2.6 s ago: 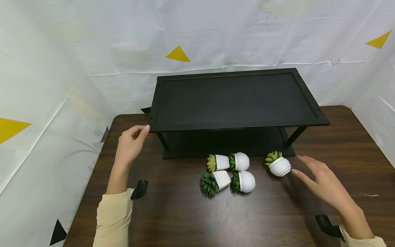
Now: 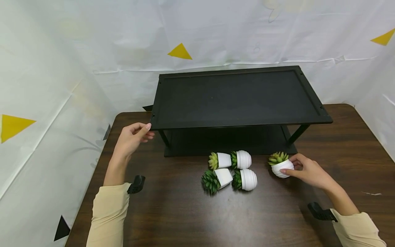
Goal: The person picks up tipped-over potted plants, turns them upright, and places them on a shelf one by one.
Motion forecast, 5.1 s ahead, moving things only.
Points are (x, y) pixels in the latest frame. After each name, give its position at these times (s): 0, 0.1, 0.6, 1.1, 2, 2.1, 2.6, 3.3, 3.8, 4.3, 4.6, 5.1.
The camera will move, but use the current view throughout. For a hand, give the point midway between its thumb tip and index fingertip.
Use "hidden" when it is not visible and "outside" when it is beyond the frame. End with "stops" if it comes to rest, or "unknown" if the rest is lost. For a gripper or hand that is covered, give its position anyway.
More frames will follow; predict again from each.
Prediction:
pink-orange succulent in round white ribbed pot: (281, 166) (281, 166) (280, 163) (280, 164) (283, 167) (283, 167) (282, 167) (280, 167) (283, 161) (282, 153) (276, 146) (261, 136)
right hand: (283, 165) (283, 165) (282, 163) (281, 164) (282, 166) (282, 165) (279, 167) (278, 167) (281, 162) (279, 154) (273, 148) (259, 139)

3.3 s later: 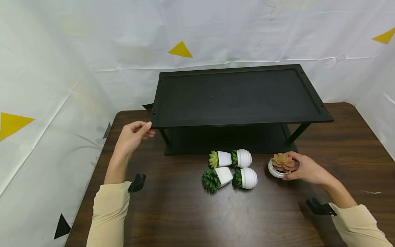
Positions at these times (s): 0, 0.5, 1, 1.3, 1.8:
pink-orange succulent in round white ribbed pot: (281, 165) (284, 160) (283, 151) (277, 144) (262, 135)
right hand: (279, 165) (281, 161) (280, 153) (274, 147) (260, 138)

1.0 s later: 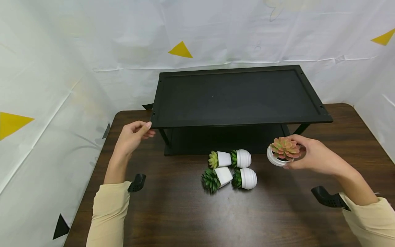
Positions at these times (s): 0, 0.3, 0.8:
pink-orange succulent in round white ribbed pot: (283, 152) (276, 145) (262, 135)
right hand: (279, 153) (273, 147) (260, 138)

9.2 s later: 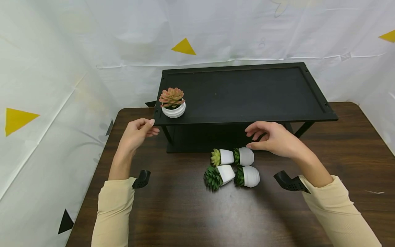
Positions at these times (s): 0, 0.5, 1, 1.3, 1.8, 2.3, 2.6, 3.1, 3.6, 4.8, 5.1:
bright green succulent in round white ribbed pot: (248, 176) (248, 176) (248, 176) (247, 176) (247, 176) (248, 177) (252, 178) (259, 175) (263, 172) stops
right hand: (245, 139) (251, 154) (250, 168) (250, 171) (248, 173) (249, 174) (254, 174) (261, 174) (264, 171) stops

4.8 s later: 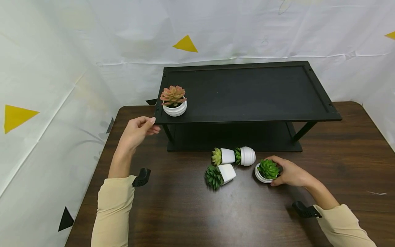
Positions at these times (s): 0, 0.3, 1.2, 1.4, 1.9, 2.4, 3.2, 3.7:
bright green succulent in round white ribbed pot: (267, 172) (266, 171) (270, 166) (269, 164) (265, 155) (258, 150) (249, 137) (243, 131)
right hand: (264, 171) (264, 170) (269, 167) (268, 166) (265, 159) (258, 153) (250, 142) (245, 136)

